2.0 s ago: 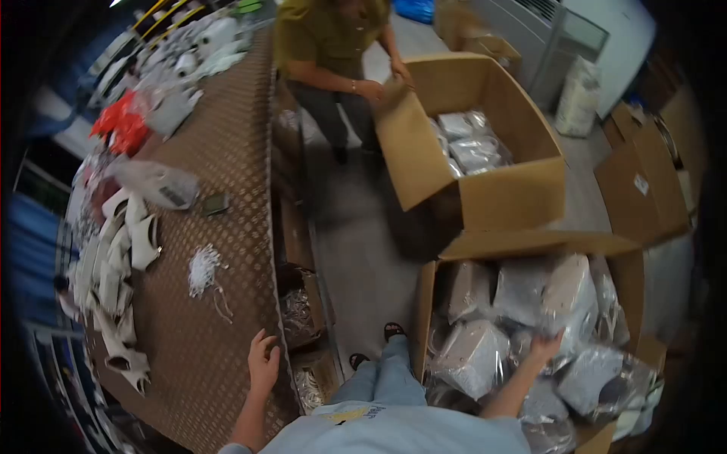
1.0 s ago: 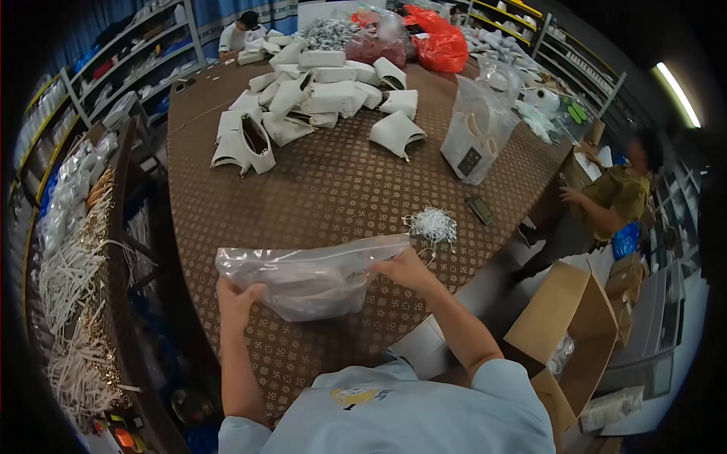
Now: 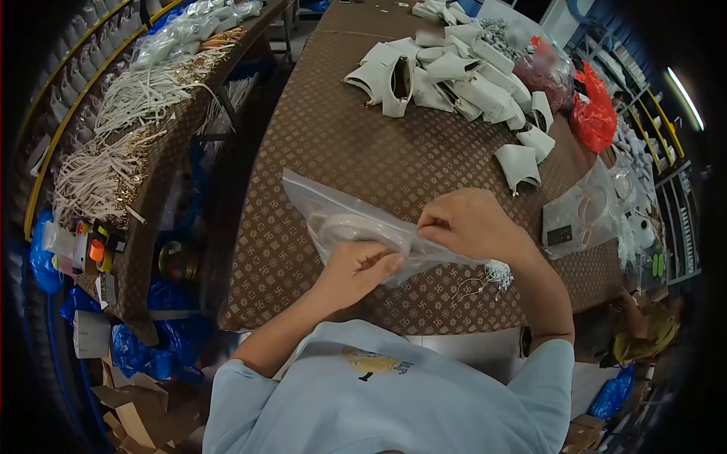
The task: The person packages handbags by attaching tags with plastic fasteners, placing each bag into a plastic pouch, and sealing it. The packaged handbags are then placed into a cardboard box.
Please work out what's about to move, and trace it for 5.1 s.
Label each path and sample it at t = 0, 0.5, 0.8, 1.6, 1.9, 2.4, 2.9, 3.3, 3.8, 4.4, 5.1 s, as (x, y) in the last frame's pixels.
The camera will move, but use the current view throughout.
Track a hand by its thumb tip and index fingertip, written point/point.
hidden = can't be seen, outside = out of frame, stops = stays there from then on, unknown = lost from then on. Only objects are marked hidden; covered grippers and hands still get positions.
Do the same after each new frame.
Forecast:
white handbag in clear plastic pouch: (358, 236) (356, 231) (350, 228) (364, 237) (364, 245) (360, 232) (405, 220) (407, 210) (392, 212) (389, 206) (389, 206)
dark green tag: hidden hidden hidden hidden hidden hidden hidden (543, 274) (543, 276) (421, 285) (408, 288)
thin string tag fastener: hidden hidden hidden hidden hidden hidden (472, 285) (472, 285) (472, 285) (464, 287) (431, 282)
left hand: (400, 265)/(397, 266) (404, 236)/(412, 249) (414, 239)/(417, 255) (397, 279)/(395, 280) (378, 303)/(370, 300) (404, 242)/(395, 241) (404, 224)/(397, 194) (424, 208)/(396, 173) (383, 246)/(372, 232) (418, 275)/(406, 286) (400, 281)/(402, 275)
right hand: (427, 232)/(429, 226) (422, 254)/(427, 245) (429, 244)/(436, 240) (427, 226)/(431, 212) (415, 264)/(405, 245) (407, 250)/(405, 237) (462, 235)/(464, 216) (538, 276)/(546, 281) (537, 283)/(549, 288) (451, 300)/(458, 293) (447, 283)/(447, 279)

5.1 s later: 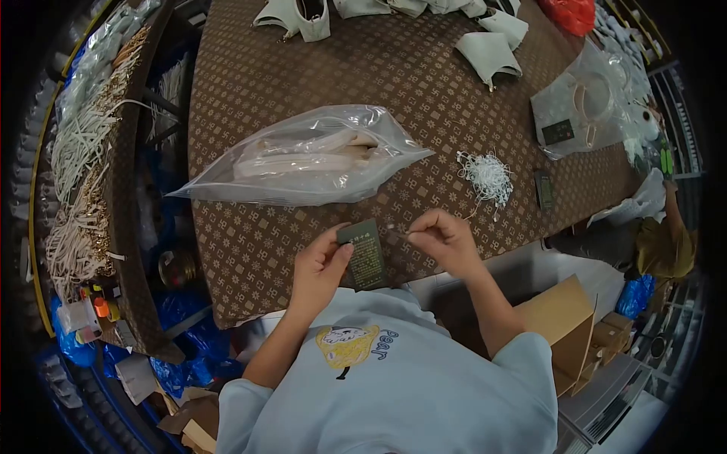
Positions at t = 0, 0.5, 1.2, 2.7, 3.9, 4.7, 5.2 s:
dark green tag: (363, 253) (354, 255) (354, 292) hidden hidden (345, 197) (350, 220)
thin string tag fastener: (400, 230) (372, 232) (369, 248) (361, 150) (336, 168) (355, 193) (355, 191)
left hand: (350, 248)/(354, 238) (345, 264)/(342, 233) (337, 277)/(358, 253) (333, 164)/(339, 151) (371, 241)/(374, 236) (342, 204)/(349, 196) (339, 206)/(342, 194)
right hand: (412, 236)/(413, 231) (367, 245)/(377, 193) (369, 256)/(367, 252) (365, 157)/(356, 153) (333, 176)/(336, 171) (360, 197)/(356, 188) (353, 193)/(351, 185)

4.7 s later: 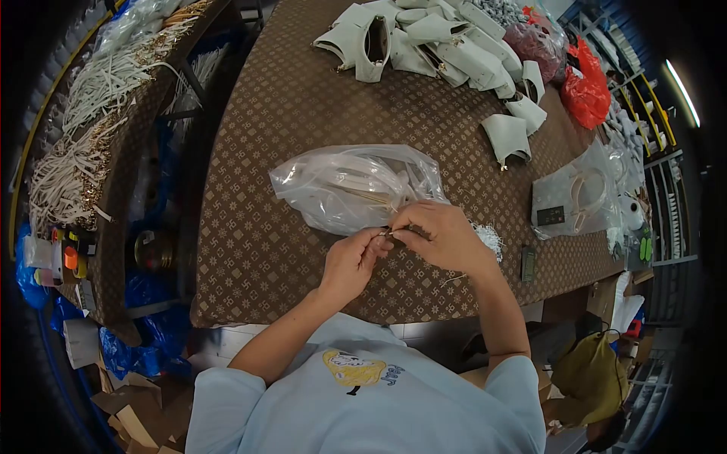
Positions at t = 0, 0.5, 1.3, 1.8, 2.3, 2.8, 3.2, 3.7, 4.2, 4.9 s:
white handbag in clear plastic pouch: (357, 187) (357, 187) (357, 187) (345, 193) (360, 182) (350, 186) (353, 182) (335, 171) (363, 193) (349, 191)
dark green tag: (387, 234) (388, 254) (391, 229) (398, 177) hidden hidden hidden hidden (377, 232) (377, 233)
thin string tag fastener: (386, 233) (386, 230) (384, 225) (446, 175) hidden hidden hidden hidden hidden hidden
left hand: (380, 239)/(385, 234) (378, 240)/(382, 230) (379, 236)/(380, 233) (323, 246)/(326, 236) (333, 234)/(345, 209) (266, 126)/(265, 117) (253, 126)/(255, 118) (462, 179)/(459, 172) (354, 150)/(352, 141) (263, 192)/(251, 174)
right hand: (404, 237)/(403, 228) (400, 232)/(399, 225) (403, 234)/(393, 218) (428, 181)/(424, 178) (439, 210)/(440, 188) (477, 181)/(479, 168) (476, 178)/(481, 172) (480, 186)/(488, 181) (484, 186)/(492, 183) (393, 240)/(403, 189)

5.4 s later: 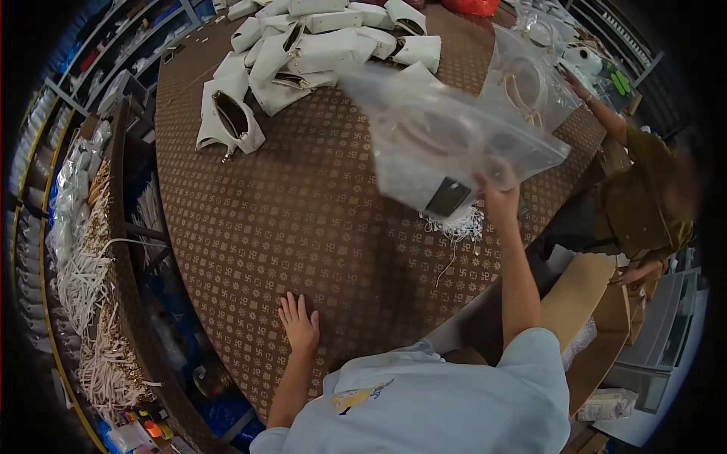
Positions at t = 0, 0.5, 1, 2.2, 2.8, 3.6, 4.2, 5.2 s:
white handbag in clear plastic pouch: (443, 142) (467, 108) (481, 104) stops
white handbag in clear plastic pouch: hidden hidden (475, 445) (443, 442) (369, 413) (260, 387) (223, 438) (234, 405)
dark green tag: (448, 197) (466, 136) stops
left hand: (314, 311)/(300, 295) (315, 313)/(301, 296) (313, 308)/(298, 293) (333, 308)/(325, 287) (259, 334)/(276, 288) (182, 335)/(181, 326) (282, 363)/(305, 355) (312, 372)/(310, 366)
right hand: (478, 177)/(483, 159) (486, 128)/(495, 120) (470, 255)/(488, 240) outside (385, 401)/(398, 384) (299, 355)/(287, 328) (313, 368)/(317, 339) (291, 343)/(278, 329)

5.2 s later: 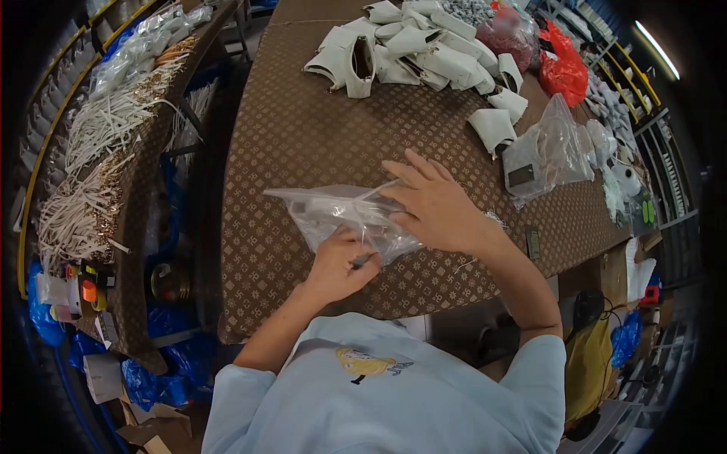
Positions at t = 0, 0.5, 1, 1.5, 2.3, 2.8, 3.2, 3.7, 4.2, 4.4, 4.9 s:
white handbag in clear plastic pouch: (346, 220) (352, 218) (359, 209) (357, 211) (391, 198) (370, 220) (371, 220) (367, 216) stops
dark green tag: hidden hidden hidden hidden hidden hidden hidden hidden (464, 244) (443, 270) (447, 261)
stack of dark green tags: (533, 243) (533, 243) (533, 243) (533, 243) (533, 243) (531, 240) (532, 242) (441, 205) stops
left hand: (376, 261)/(377, 255) (380, 274)/(374, 261) (351, 261)/(353, 249) (374, 211)/(375, 200) (408, 188)/(419, 180) (398, 216)/(375, 230) (403, 221)/(388, 222) (403, 236)/(398, 228) (454, 280)/(450, 267) (444, 264)/(437, 262) (448, 269)/(448, 252)
right hand: (400, 210)/(397, 193) (392, 233)/(393, 215) (391, 191)/(403, 188) (407, 223)/(394, 196) (490, 265)/(497, 267) (520, 245)/(534, 248) (524, 252)/(537, 252) (436, 219)/(456, 204) (446, 264)/(470, 241) (424, 290)/(457, 260) (434, 280)/(454, 251)

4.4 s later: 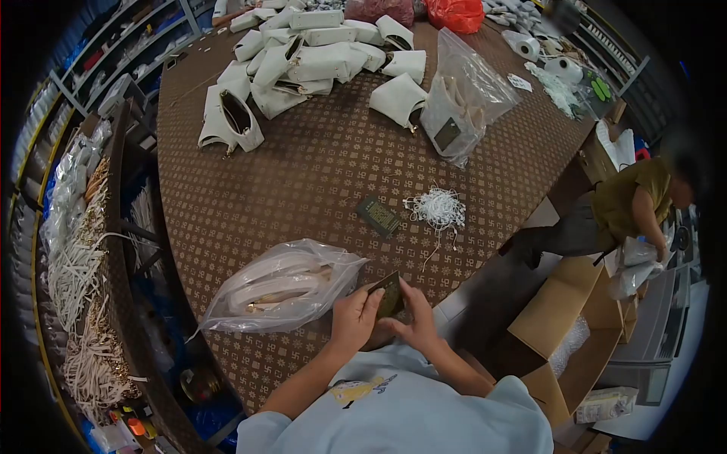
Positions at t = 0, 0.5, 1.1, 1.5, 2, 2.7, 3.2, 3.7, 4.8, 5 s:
white handbag in clear plastic pouch: (282, 288) (282, 288) (282, 288) (282, 288) (282, 288) (282, 288) (282, 288) (282, 288) (264, 288) (286, 291)
dark green tag: (387, 295) (385, 288) (381, 283) (373, 311) (365, 320) (373, 332) (354, 320) (350, 331) (325, 327) (349, 311)
thin string tag fastener: (432, 252) (432, 252) (432, 252) (426, 263) (403, 255) (372, 294) (361, 303) (348, 319) (340, 308) (329, 278)
left hand: (381, 294)/(377, 291) (385, 299)/(382, 278) (387, 293)/(379, 274) (363, 298)/(369, 299) (357, 307)/(354, 295) (358, 316)/(358, 306) (351, 329)/(341, 310) (344, 340)/(341, 321) (309, 320)/(299, 309) (320, 310)/(316, 302)
right hand: (380, 321)/(399, 276) (381, 312)/(390, 271) (395, 309)/(392, 278) (428, 268)/(427, 259) (406, 261)/(411, 261) (373, 316)/(373, 307) (361, 313)/(364, 308) (353, 321)/(359, 315) (337, 309)/(333, 307) (327, 278)/(328, 270)

